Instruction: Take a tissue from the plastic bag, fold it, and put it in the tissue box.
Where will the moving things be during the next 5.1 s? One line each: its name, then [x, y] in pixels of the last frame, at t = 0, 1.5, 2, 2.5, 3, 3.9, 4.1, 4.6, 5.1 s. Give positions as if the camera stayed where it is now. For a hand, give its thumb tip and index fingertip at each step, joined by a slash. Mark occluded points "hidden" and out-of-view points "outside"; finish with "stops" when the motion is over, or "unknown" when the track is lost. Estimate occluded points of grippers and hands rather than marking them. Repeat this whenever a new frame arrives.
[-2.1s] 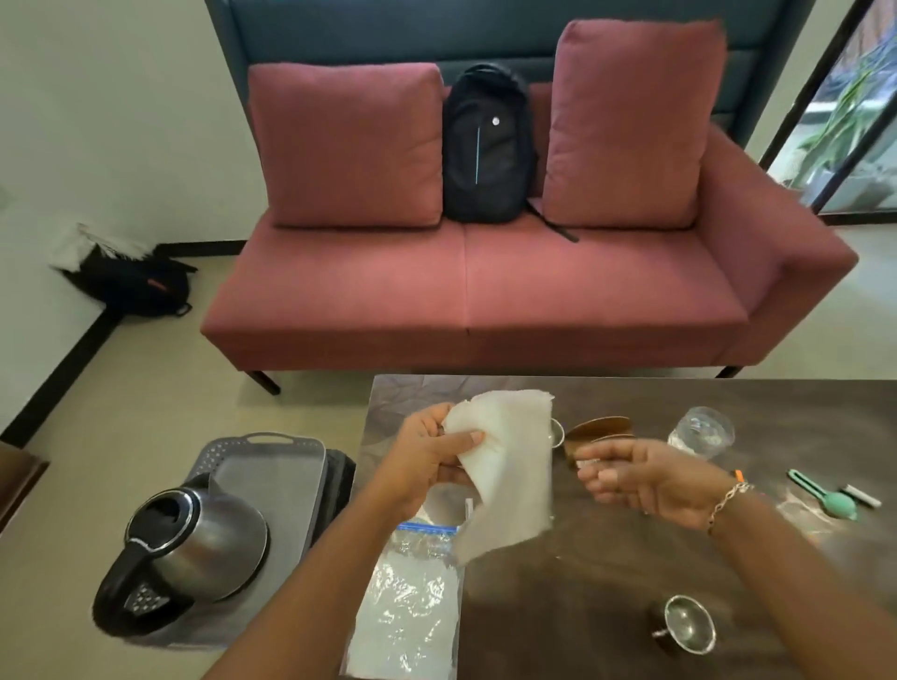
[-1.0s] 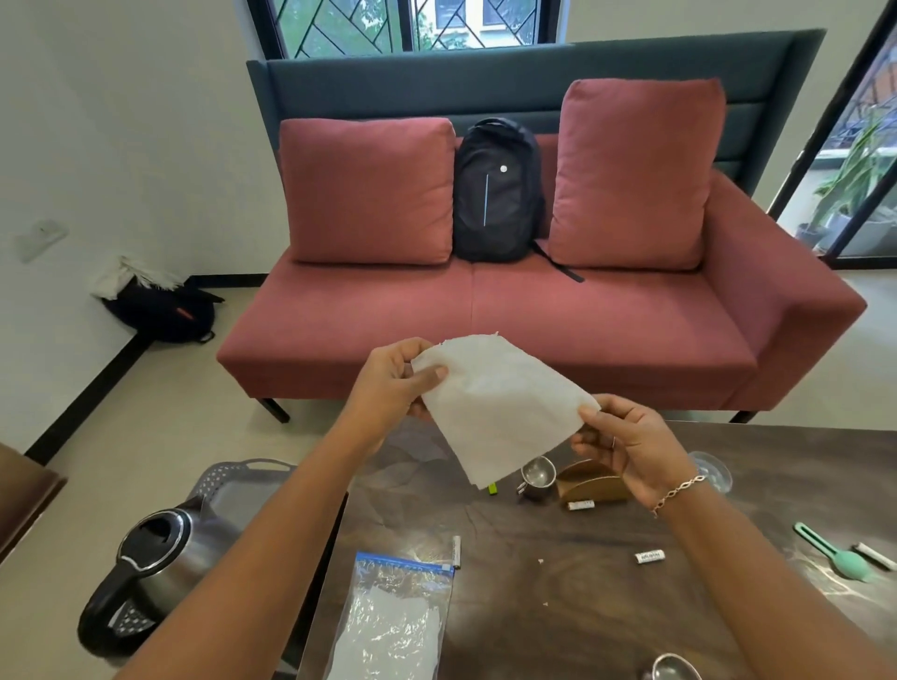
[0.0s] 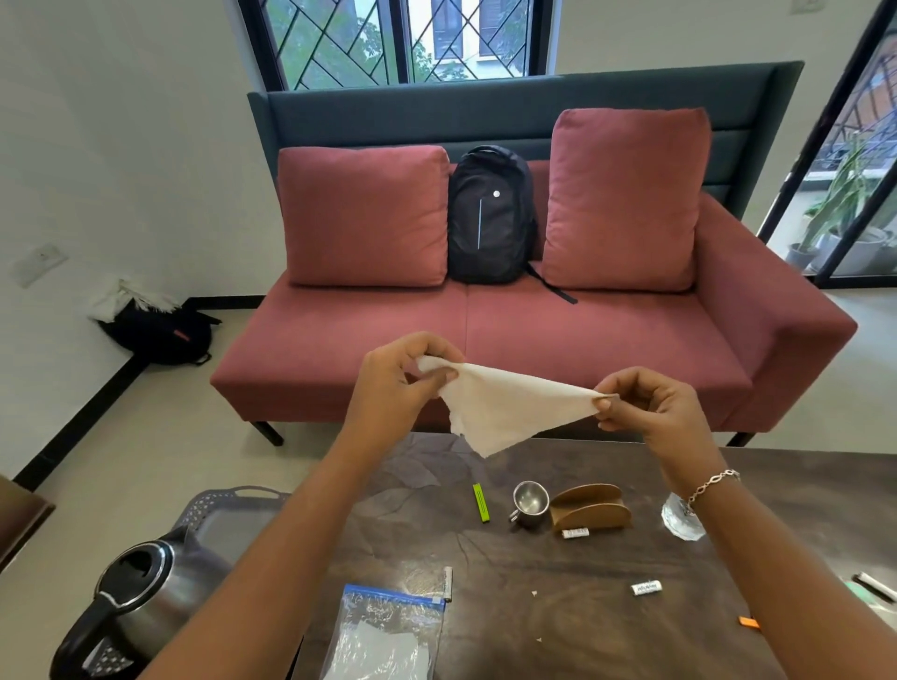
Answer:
white paper tissue: [505, 402] [554, 450] [603, 460] [593, 493] [581, 509] [590, 495] [598, 490] [595, 488] [601, 477]
left hand: [454, 373]/[466, 363] [521, 465]/[514, 434] [578, 458]/[575, 450] [571, 481]/[574, 480] [567, 493]/[568, 493] [579, 478]/[576, 477] [585, 472]/[585, 471] [571, 492]/[579, 480] [558, 533]/[560, 525]
right hand: [595, 407]/[594, 395] [583, 445]/[588, 440] [640, 457]/[636, 451] [633, 487]/[623, 484] [614, 496]/[604, 492] [614, 495]/[604, 472] [620, 491]/[611, 467] [619, 494]/[614, 462] [634, 508]/[641, 478]

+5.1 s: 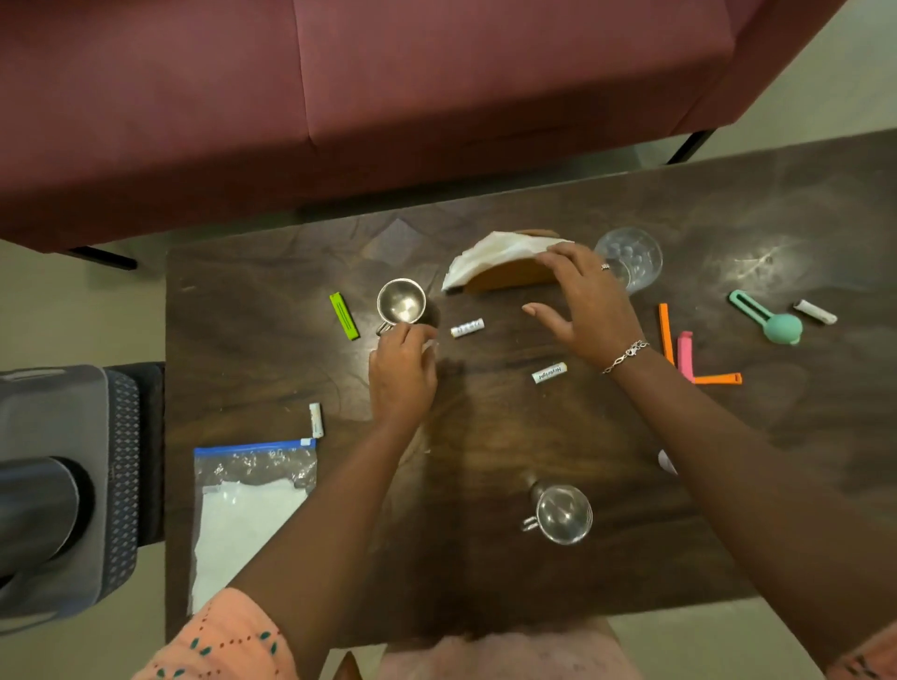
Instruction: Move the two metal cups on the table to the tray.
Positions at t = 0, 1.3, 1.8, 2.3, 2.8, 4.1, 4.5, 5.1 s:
small steel cup: [401, 303] [401, 303] [402, 305] [399, 299] [312, 385] outside outside [8, 409]
small steel cup: [563, 513] [563, 513] [565, 514] [581, 493] [520, 443] [16, 412] [74, 407] [88, 403]
left hand: [429, 352]/[433, 339] [380, 343]/[368, 334] [389, 326]/[392, 330] [392, 330]/[399, 341] [316, 421]/[323, 435] outside outside [5, 441]/[17, 442]
right hand: [528, 304]/[541, 255] [518, 539]/[526, 539] [518, 520]/[516, 516] [547, 510]/[540, 509] [495, 489]/[482, 492] outside [49, 444]/[60, 443] [60, 437]/[78, 435]

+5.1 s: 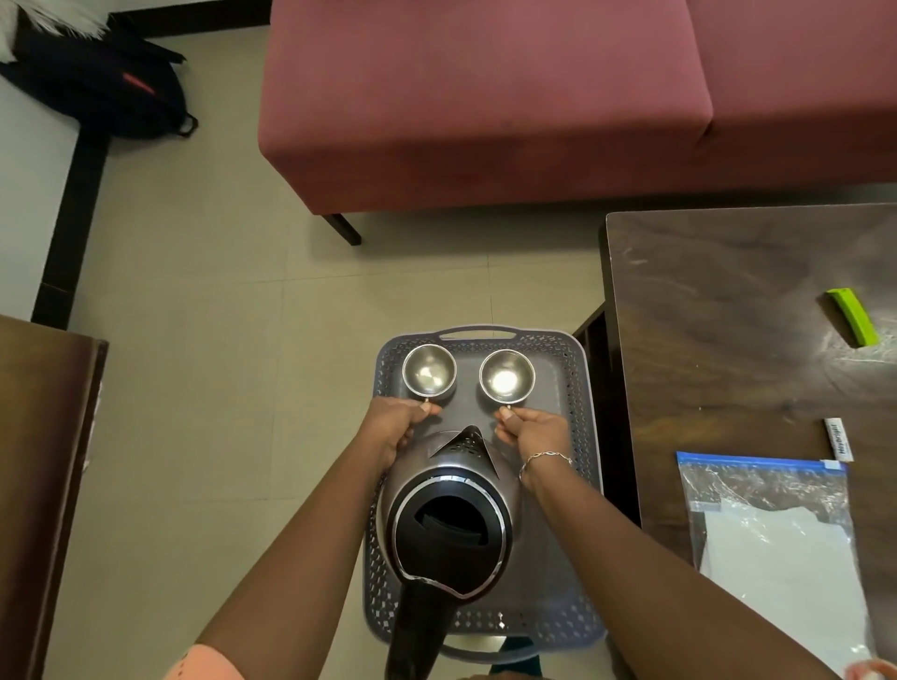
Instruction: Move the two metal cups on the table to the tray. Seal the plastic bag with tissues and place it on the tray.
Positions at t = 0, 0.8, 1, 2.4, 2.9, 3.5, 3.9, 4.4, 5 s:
blue-zip plastic bag of tissues: [775, 561] [775, 561] [775, 561] [792, 579] outside hidden hidden hidden hidden
left hand: [430, 408]/[436, 411] [420, 410]/[420, 413] [393, 371]/[399, 380] [720, 497]/[720, 507] [883, 598]/[815, 550] unknown
right hand: [496, 413]/[498, 414] [515, 413]/[523, 416] [537, 394]/[539, 394] [846, 475]/[862, 484] outside unknown

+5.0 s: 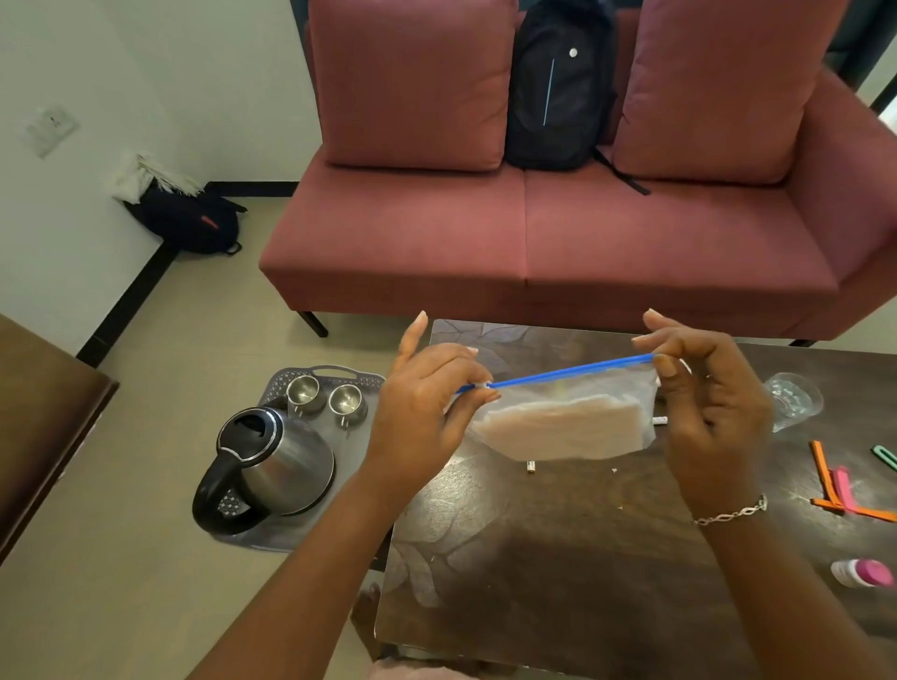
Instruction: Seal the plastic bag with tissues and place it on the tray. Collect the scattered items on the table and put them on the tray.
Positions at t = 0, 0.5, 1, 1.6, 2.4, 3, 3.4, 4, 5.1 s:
blue-zip plastic bag of tissues: [563, 414] [557, 400] [491, 389] [518, 383] [505, 358] [467, 405] [369, 441] [320, 480] [320, 465]
left hand: [487, 377]/[476, 380] [459, 357]/[454, 362] [424, 309]/[419, 310] [441, 320]/[428, 314] [447, 324]/[441, 318] [406, 346]/[404, 362] [311, 459]/[311, 460] [282, 508]/[280, 505] [315, 509]/[301, 475]
right hand: [671, 351]/[658, 355] [676, 326]/[680, 327] [572, 358]/[568, 364] [596, 309]/[604, 309] [583, 334]/[589, 328] [529, 380]/[529, 347] [414, 397]/[404, 395] [348, 425]/[332, 436] [362, 454]/[352, 431]

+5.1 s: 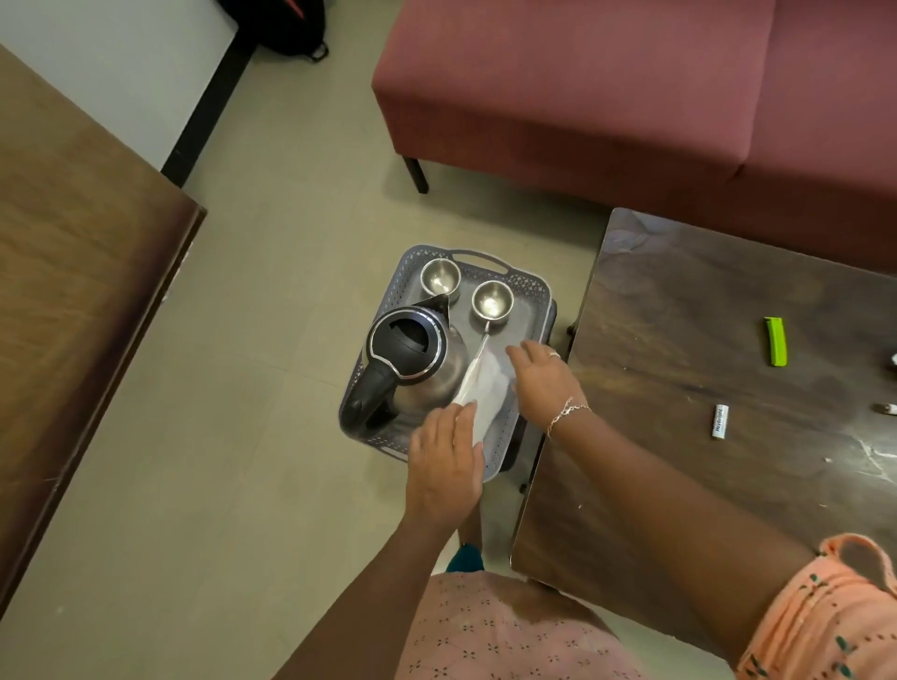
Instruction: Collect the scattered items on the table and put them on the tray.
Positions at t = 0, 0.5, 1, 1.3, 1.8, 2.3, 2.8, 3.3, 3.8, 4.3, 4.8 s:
blue-zip plastic bag of tissues: [484, 393] [471, 407] stops
small bottle with pink cap: outside outside outside outside outside outside outside outside outside outside [727, 488]
mint green scoop clip: outside outside outside outside outside outside outside outside outside outside [853, 426]
left hand: [482, 449]/[470, 407] [526, 426]/[546, 400] [729, 550]/[729, 528] [846, 619]/[847, 604] outside outside outside outside outside outside [757, 501]/[743, 485]
right hand: [528, 385]/[516, 352] [720, 471]/[730, 427] outside outside outside outside outside outside outside outside outside

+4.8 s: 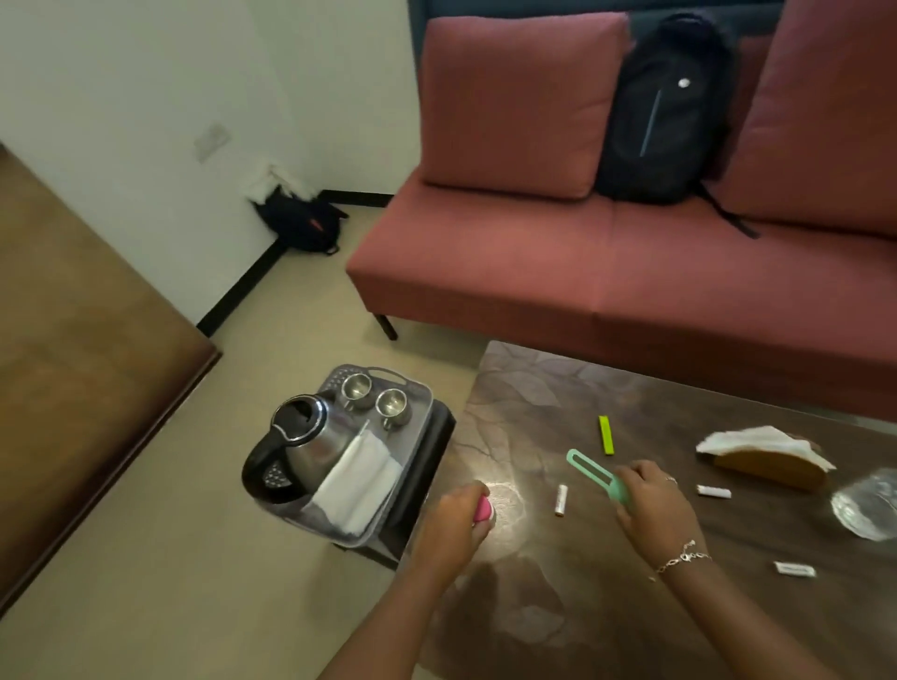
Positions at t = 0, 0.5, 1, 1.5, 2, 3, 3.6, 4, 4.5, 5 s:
small bottle with pink cap: [482, 509] [349, 386] [325, 380] [337, 411] [335, 414] hidden hidden hidden hidden hidden
mint green scoop clip: [600, 475] [448, 425] [382, 418] [379, 437] [380, 439] [395, 447] [395, 447] hidden hidden hidden
left hand: [492, 512]/[485, 502] [350, 390]/[353, 369] [317, 376]/[330, 368] [316, 421]/[321, 410] [324, 409]/[323, 410] [497, 499]/[486, 489] [682, 612]/[661, 577] [818, 640]/[795, 616] outside outside
right hand: [624, 528]/[621, 502] [464, 437]/[462, 424] [401, 423]/[398, 415] [405, 462]/[398, 447] [399, 438]/[398, 435] [650, 648]/[655, 596] outside outside outside outside

